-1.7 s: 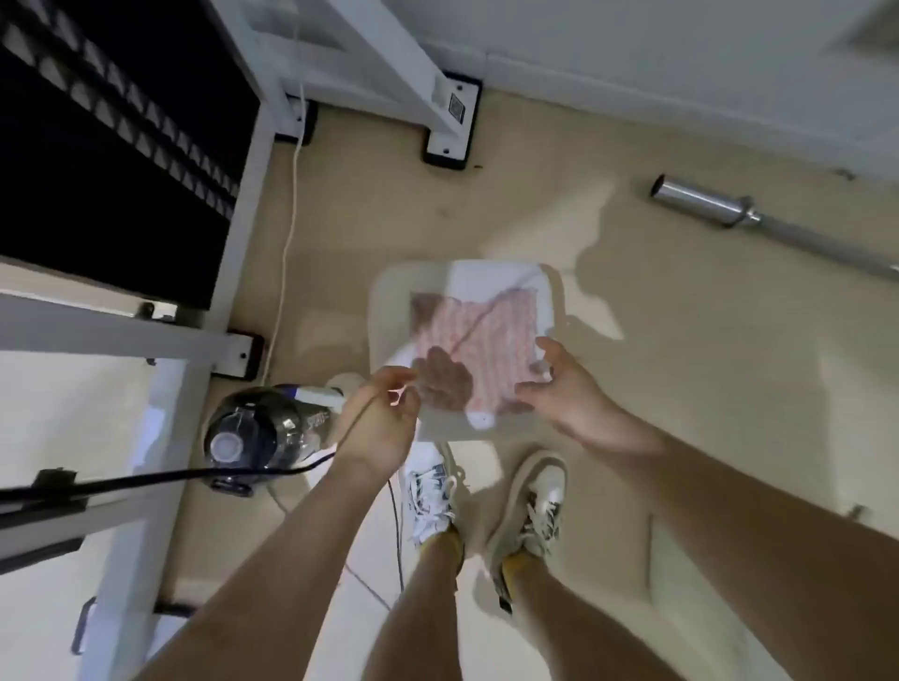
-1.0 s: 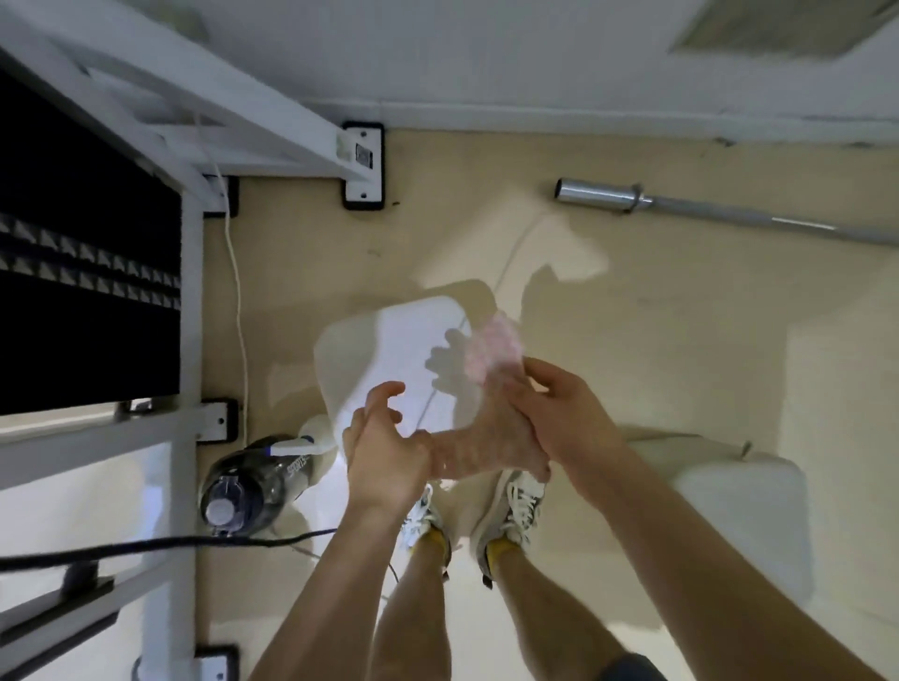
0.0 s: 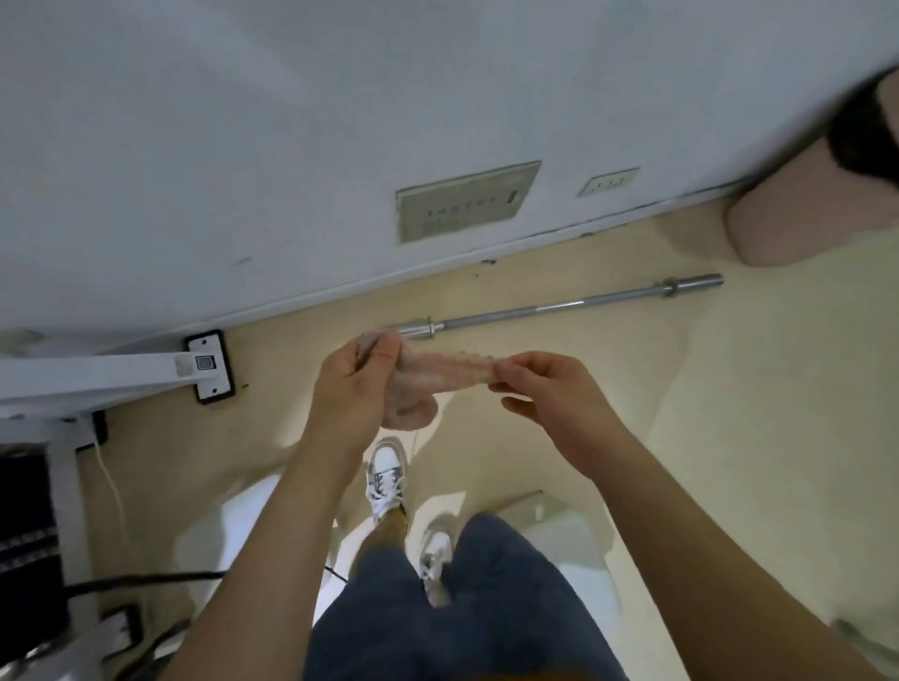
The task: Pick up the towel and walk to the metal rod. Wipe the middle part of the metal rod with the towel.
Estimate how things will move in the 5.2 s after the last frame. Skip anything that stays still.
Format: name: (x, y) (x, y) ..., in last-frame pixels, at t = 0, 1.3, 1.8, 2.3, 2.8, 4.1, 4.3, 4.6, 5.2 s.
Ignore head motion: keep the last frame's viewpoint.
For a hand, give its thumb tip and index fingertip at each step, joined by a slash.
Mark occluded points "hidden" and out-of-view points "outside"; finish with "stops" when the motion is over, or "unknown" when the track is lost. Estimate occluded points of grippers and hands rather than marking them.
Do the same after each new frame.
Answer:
pink striped towel: (426, 376) (570, 311) (579, 318) (572, 321) (604, 309) (583, 309) (568, 307) (585, 308) (558, 311)
left hand: (393, 330)/(410, 354) (542, 312)/(550, 305) (568, 311)/(574, 305) (557, 310)/(552, 319) (569, 307)/(570, 307) (550, 314)/(548, 309) stops
right hand: (501, 364)/(492, 377) (595, 306)/(593, 307) (575, 317)/(570, 306) (565, 322)/(573, 319) (608, 304)/(598, 300) (581, 311)/(582, 309) (570, 306)/(569, 308) (589, 299)/(588, 303) (561, 312)/(561, 301)

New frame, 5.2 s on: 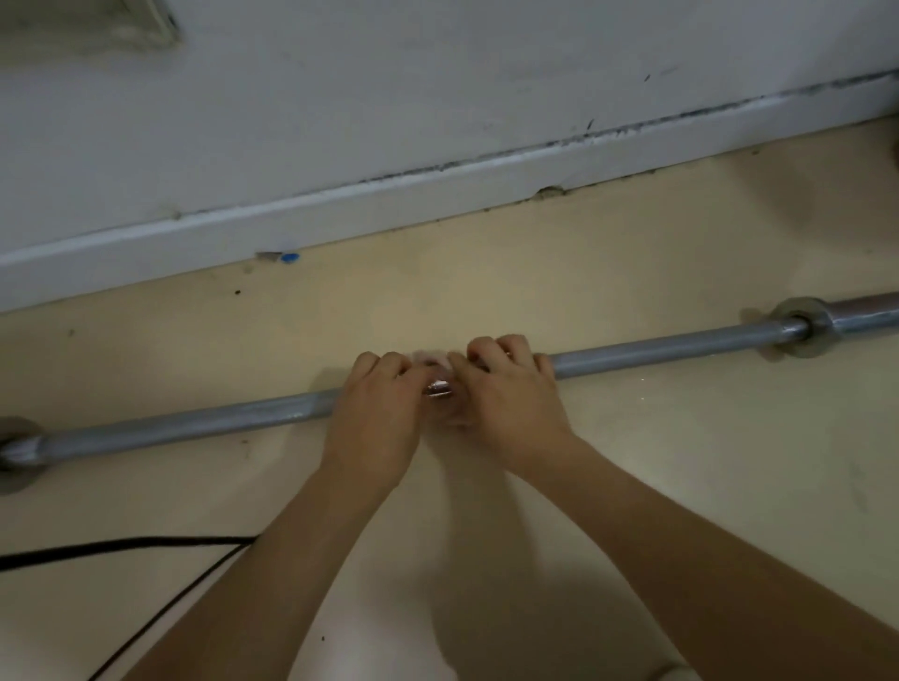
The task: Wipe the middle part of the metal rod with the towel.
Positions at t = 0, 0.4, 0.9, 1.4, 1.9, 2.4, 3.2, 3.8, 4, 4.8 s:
pink striped towel: (448, 396) (431, 394) (508, 409) (453, 364) (366, 371) (384, 395) (475, 403) (534, 448) (527, 434) (546, 414)
steel barbell rod: (442, 386) (433, 400) (454, 400) (429, 388) (451, 371) (454, 360) (442, 391) (470, 451) (461, 428) (436, 381)
left hand: (422, 397)/(426, 381) (411, 419)/(416, 405) (408, 441)/(405, 428) (369, 422)/(377, 394) (339, 409)/(347, 376) (339, 373)/(344, 358) (358, 397)/(370, 387) (535, 456)/(517, 422) (510, 449)/(496, 413) (482, 373)/(480, 376)
right hand: (460, 399)/(461, 365) (457, 416)/(459, 403) (538, 390)/(547, 391) (441, 384)/(455, 393) (403, 399)/(390, 364) (409, 405)/(403, 386) (495, 389)/(479, 377) (563, 444)/(545, 420) (554, 423)/(542, 409) (571, 398)/(560, 381)

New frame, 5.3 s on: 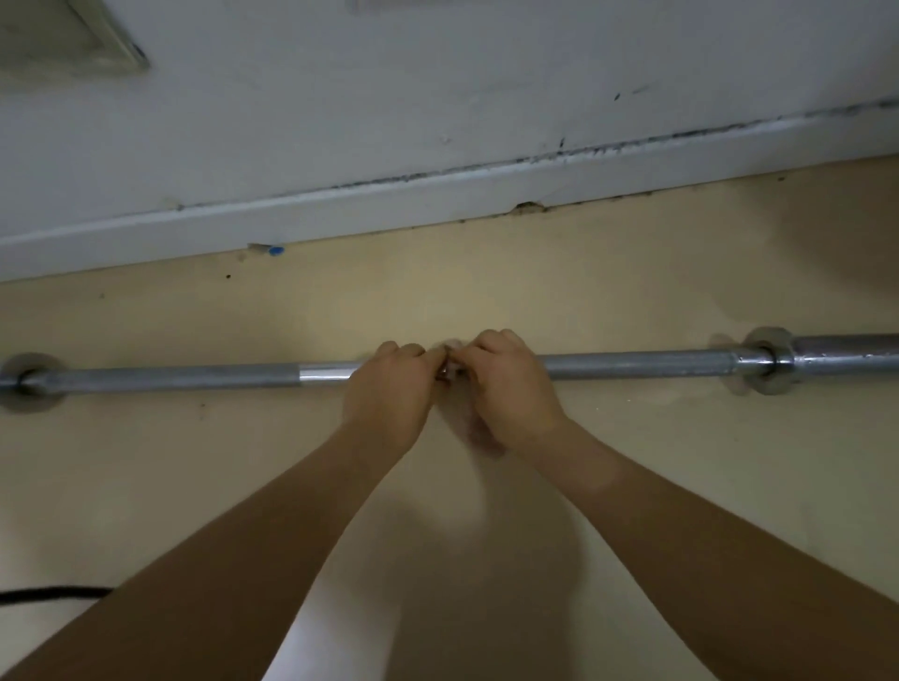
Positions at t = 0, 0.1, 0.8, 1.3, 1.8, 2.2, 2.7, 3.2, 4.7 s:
pink striped towel: (475, 416) (489, 395) (472, 356) (518, 366) (556, 395) (584, 396) (568, 358) (621, 391) (648, 390)
steel barbell rod: (377, 372) (375, 370) (378, 367) (373, 372) (378, 371) (377, 373) (371, 373) (372, 369) (375, 398)
left hand: (439, 382)/(441, 356) (446, 373)/(439, 364) (435, 361)/(437, 362) (439, 375)/(431, 376) (459, 371)/(456, 353) (461, 370)/(452, 362) (503, 372)/(504, 366) (499, 364)/(505, 359) (508, 388)/(512, 374)
right hand: (469, 374)/(454, 358) (515, 379)/(501, 365) (492, 378)/(473, 356) (531, 369)/(523, 336) (574, 392)/(568, 368) (606, 376)/(592, 347) (574, 391)/(569, 356) (631, 384)/(621, 339) (653, 387)/(651, 373)

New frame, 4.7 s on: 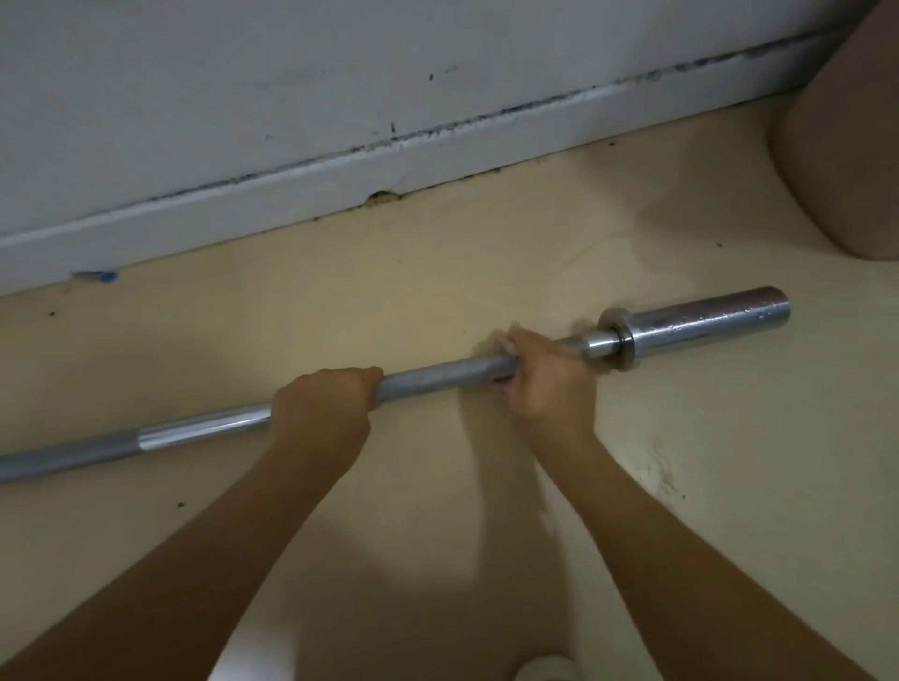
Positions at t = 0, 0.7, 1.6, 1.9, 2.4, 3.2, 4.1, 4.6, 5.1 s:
pink striped towel: (504, 362) hidden (479, 420) (433, 382) (490, 375) (583, 363) (399, 377) (479, 353) (522, 348)
steel barbell rod: (218, 423) (213, 445) (213, 457) (217, 443) (226, 428) (238, 416) (222, 401) (216, 389) (216, 391)
left hand: (370, 384)/(377, 369) (360, 409)/(377, 396) (370, 411)/(366, 404) (358, 405)/(364, 393) (372, 427)/(398, 377) (384, 386)/(407, 361) (312, 391)/(314, 374) (307, 368)/(321, 348) (297, 373)/(317, 355)
right hand: (505, 359)/(507, 345) (413, 404)/(396, 372) (467, 381)/(498, 363) (437, 398)/(430, 391) (531, 360)/(528, 346) (599, 371)/(599, 363) (417, 372)/(418, 369) (482, 350)/(488, 340) (523, 351)/(528, 326)

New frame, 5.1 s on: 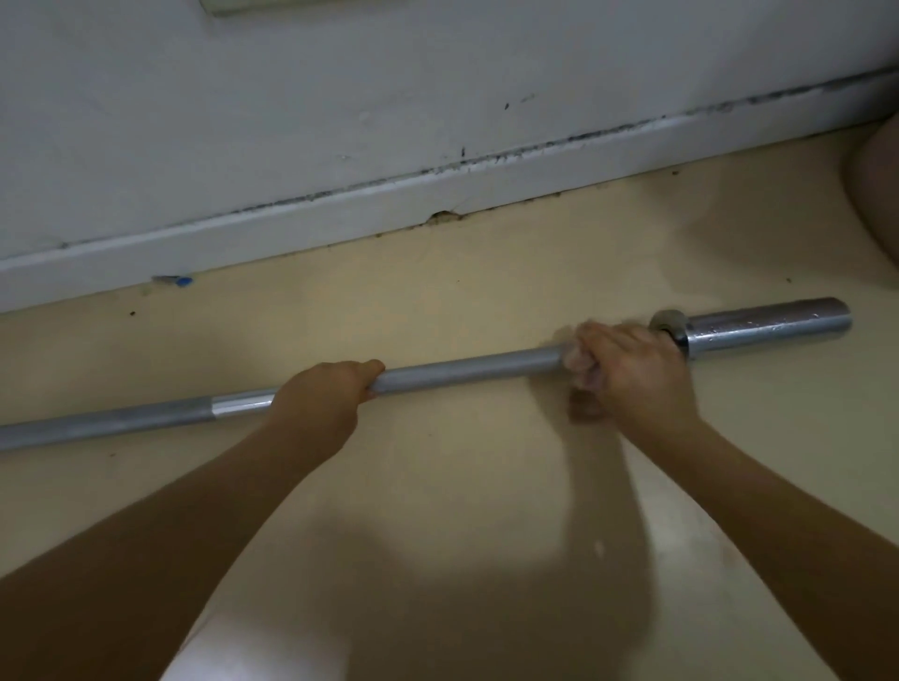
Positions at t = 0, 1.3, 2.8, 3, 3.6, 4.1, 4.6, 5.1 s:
pink striped towel: (582, 375) (173, 413) (57, 444) (44, 425) (20, 419) (32, 411) (129, 393) (25, 403)
steel barbell rod: (284, 399) (280, 394) (251, 393) (260, 390) (265, 385) (277, 378) (298, 343) (277, 347)
left hand: (357, 385)/(376, 368) (136, 434)/(134, 423) (24, 434)/(38, 403) (38, 433)/(46, 419) (74, 424)/(85, 405) (66, 431)/(63, 418) (95, 382)/(118, 373) (28, 425)/(10, 393)
right hand: (583, 378)/(588, 352) (187, 436)/(168, 426) (176, 402)/(165, 394) (176, 411)/(162, 404) (179, 403)/(167, 397) (178, 396)/(179, 385) (179, 360)/(181, 352) (197, 378)/(181, 357)

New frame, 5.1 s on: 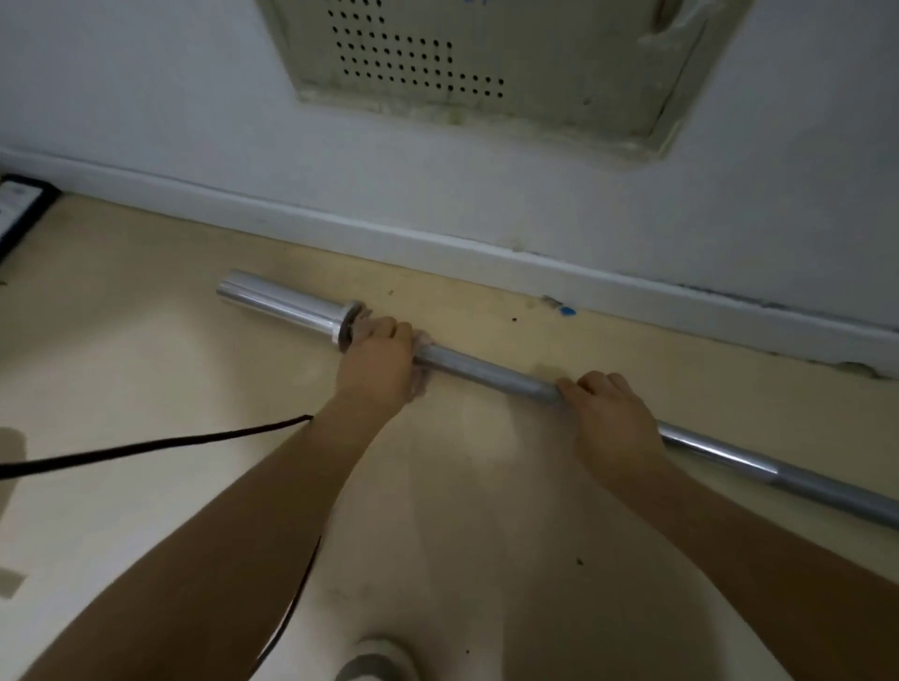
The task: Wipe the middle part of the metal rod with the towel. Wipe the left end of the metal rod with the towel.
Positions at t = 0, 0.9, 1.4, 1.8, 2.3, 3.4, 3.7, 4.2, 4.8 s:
pink striped towel: (416, 359) (433, 335) (343, 309) (303, 300) (331, 362) hidden hidden hidden (304, 326)
steel barbell rod: (709, 448) (680, 410) (608, 409) (595, 410) (621, 439) (597, 426) (587, 421) (567, 412) (324, 343)
left hand: (413, 380)/(409, 345) (463, 359)/(477, 328) (320, 282)/(338, 283) (309, 301)/(316, 285) (324, 371)/(335, 367) (306, 372)/(314, 345) (319, 372)/(332, 348) (325, 378)/(337, 351) (289, 358)/(306, 322)
right hand: (592, 425)/(570, 392) (532, 368)/(527, 353) (406, 341)/(398, 321) (377, 332)/(380, 327) (350, 391)/(361, 383) (317, 376)/(308, 342) (327, 370)/(323, 341) (327, 358)/(313, 306) (311, 356)/(333, 326)

